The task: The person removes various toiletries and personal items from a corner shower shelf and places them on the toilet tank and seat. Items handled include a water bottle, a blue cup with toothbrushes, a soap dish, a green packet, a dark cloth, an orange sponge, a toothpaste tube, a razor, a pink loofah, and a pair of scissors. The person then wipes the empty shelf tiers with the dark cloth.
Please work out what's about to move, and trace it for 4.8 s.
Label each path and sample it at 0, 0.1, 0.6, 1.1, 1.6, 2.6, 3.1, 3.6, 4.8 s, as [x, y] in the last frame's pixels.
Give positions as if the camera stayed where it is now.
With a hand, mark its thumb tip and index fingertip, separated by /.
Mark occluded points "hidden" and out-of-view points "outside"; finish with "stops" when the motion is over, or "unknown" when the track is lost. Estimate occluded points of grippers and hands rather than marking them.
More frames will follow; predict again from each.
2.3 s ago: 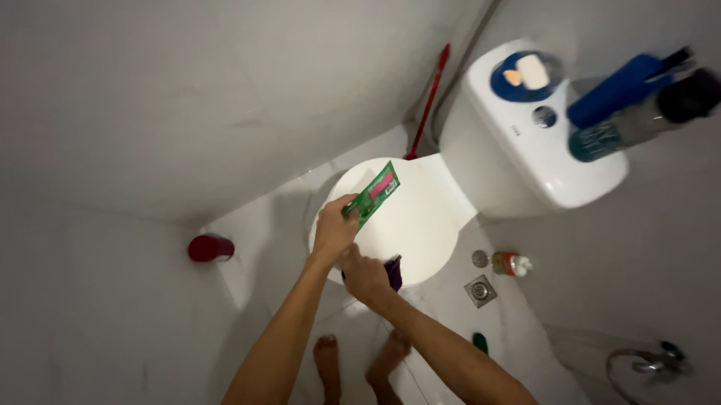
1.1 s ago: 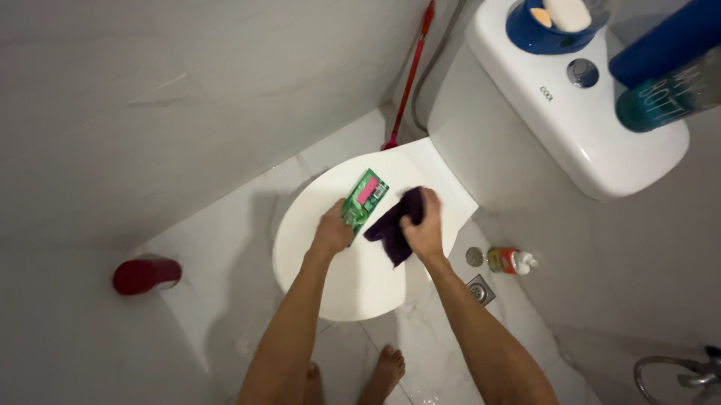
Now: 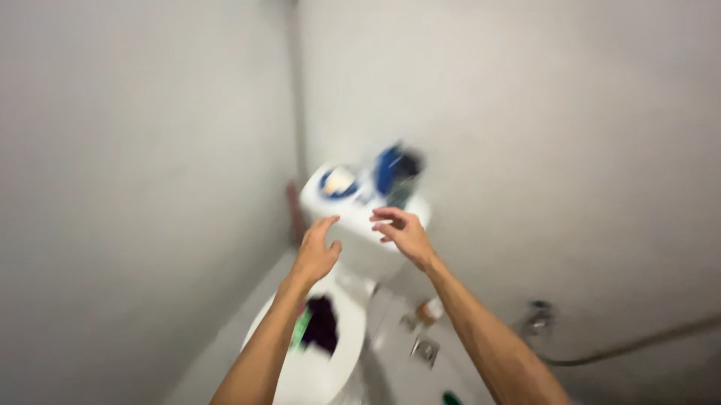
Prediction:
left hand: [338, 245]/[337, 218] [389, 227]/[391, 200] outside outside outside outside outside outside outside
right hand: [380, 226]/[376, 214] [439, 216]/[433, 201] outside outside outside outside outside outside outside

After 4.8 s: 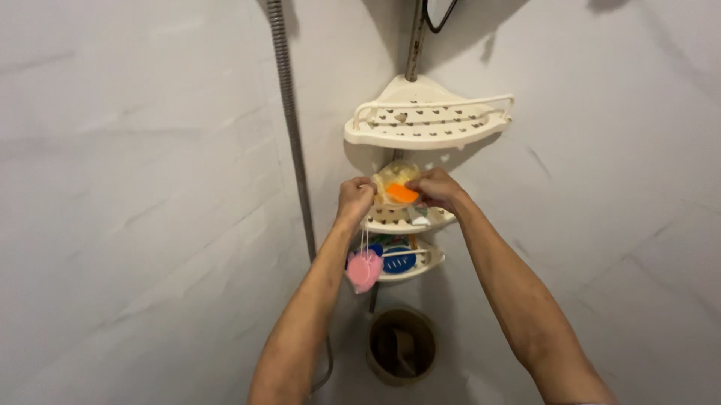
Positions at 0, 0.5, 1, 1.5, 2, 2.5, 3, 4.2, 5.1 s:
orange soap in clear wrapper: [398, 188] [359, 298] outside outside outside outside outside hidden hidden
left hand: [372, 187]/[374, 183] [322, 281]/[322, 272] outside outside outside outside outside [390, 269]/[392, 254] [419, 216]/[412, 201]
right hand: [408, 183]/[408, 189] [370, 266]/[367, 268] outside outside outside outside outside [462, 253]/[453, 246] [421, 206]/[420, 213]

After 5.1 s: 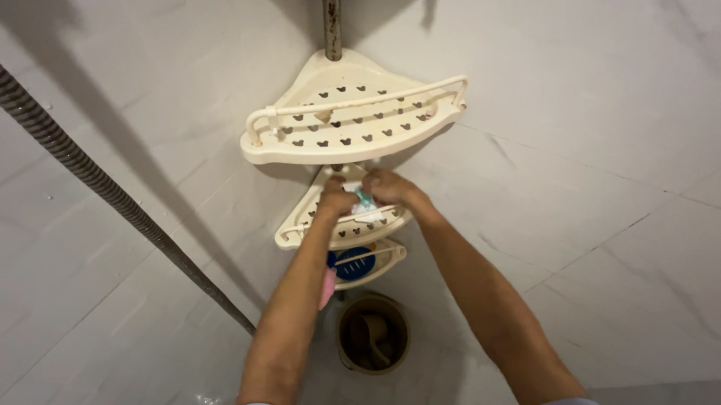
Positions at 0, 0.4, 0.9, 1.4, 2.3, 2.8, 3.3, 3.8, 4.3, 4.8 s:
white and teal sachet: [363, 202] [327, 177] [325, 191] [313, 197] [259, 270] [247, 277] [251, 269] [261, 263] stops
yellow razor: hidden hidden hidden [368, 196] [274, 288] [262, 298] [267, 295] [276, 288] [279, 283] [280, 283]
pink loofah: [327, 287] [327, 287] [327, 287] [327, 287] [327, 287] [313, 296] stops
left hand: [359, 197]/[351, 178] [313, 176]/[310, 163] [313, 199]/[309, 189] [302, 192]/[297, 194] [271, 286]/[269, 266] [258, 292]/[257, 274] [265, 289]/[272, 280] [274, 282]/[277, 270] stops
right hand: [358, 185]/[361, 191] [376, 179]/[374, 167] [385, 203]/[393, 190] [374, 168]/[373, 157] [282, 234]/[284, 224] [298, 250]/[301, 256] [301, 249]/[301, 252] [317, 253]/[318, 259] [314, 302]/[303, 277] [319, 292]/[306, 275]

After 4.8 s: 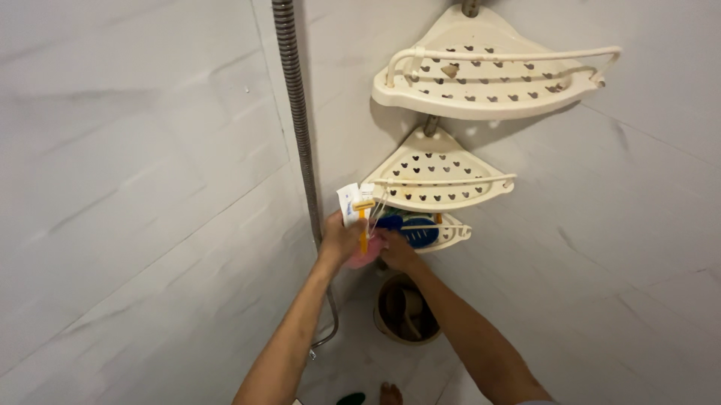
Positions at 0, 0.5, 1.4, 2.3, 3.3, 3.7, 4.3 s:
white and teal sachet: [355, 202] [360, 203] [359, 206] [386, 233] outside outside outside
yellow razor: [364, 226] [369, 227] [366, 230] [390, 256] outside outside outside
blue scrub brush: [388, 224] hidden hidden [433, 270] outside outside outside
left hand: [363, 220]/[366, 213] [368, 220]/[371, 215] [367, 223]/[369, 216] [393, 255]/[393, 244] outside outside outside
right hand: [381, 248]/[373, 230] [391, 240]/[385, 232] [400, 243]/[399, 235] [446, 273]/[433, 277] [326, 402]/[307, 403] outside outside

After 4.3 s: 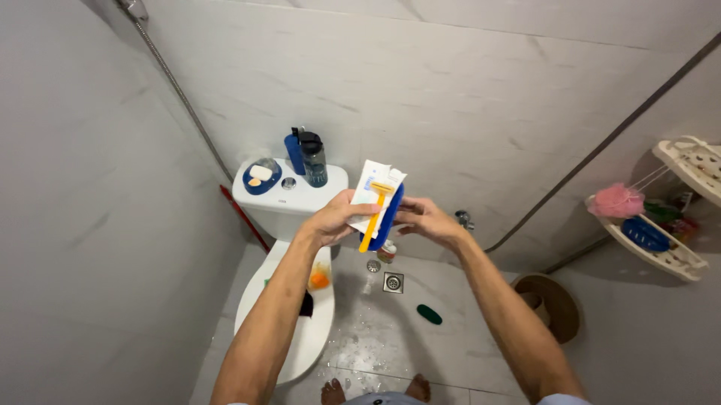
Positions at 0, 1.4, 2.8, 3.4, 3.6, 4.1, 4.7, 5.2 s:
white and teal sachet: [376, 192] [363, 201] [218, 323] [221, 326] hidden hidden hidden hidden
yellow razor: [374, 216] [362, 228] [248, 332] [261, 336] [261, 336] [261, 336] hidden hidden
blue scrub brush: [386, 218] [361, 235] [257, 303] [260, 314] [260, 314] [260, 314] hidden hidden
left hand: [377, 208]/[386, 203] [363, 224]/[368, 219] [229, 327]/[223, 333] [233, 322]/[210, 331] [225, 317]/[200, 317] [218, 238]/[198, 224] [425, 103]/[420, 82] outside
right hand: [396, 215]/[386, 206] [373, 213]/[369, 196] [249, 315]/[252, 308] [236, 301]/[241, 290] [228, 290]/[228, 282] [256, 227]/[251, 222] [489, 121]/[483, 112] outside

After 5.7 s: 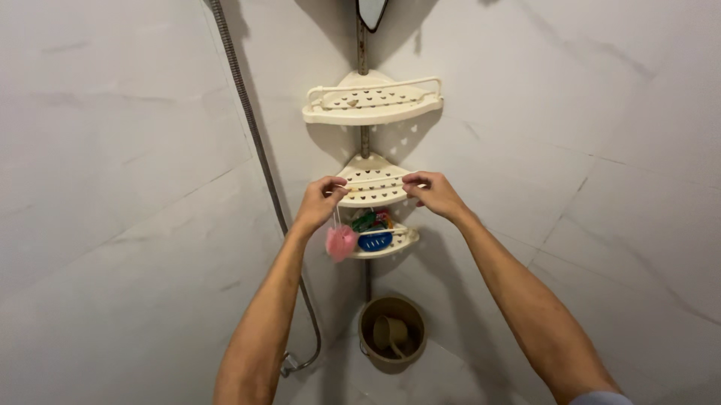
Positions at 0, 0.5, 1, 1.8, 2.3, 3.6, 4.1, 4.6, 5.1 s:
bunch of green and white sachets: [365, 220] [365, 220] [365, 220] [365, 220] [363, 211] [372, 218] [367, 192] [361, 204] [361, 218]
left hand: [342, 190]/[343, 183] [337, 193]/[340, 186] [353, 215]/[356, 208] [368, 216]/[358, 207] [362, 214]/[353, 202] [362, 215]/[371, 214] [357, 197]/[362, 191] [358, 217]/[358, 208] [350, 224]/[348, 216]
right hand: [405, 187]/[403, 182] [364, 189]/[365, 179] [369, 208]/[366, 212] [374, 209]/[370, 200] [374, 210]/[371, 202] [384, 224]/[371, 222] [369, 207]/[368, 204] [371, 215]/[369, 211] [420, 217]/[422, 217]

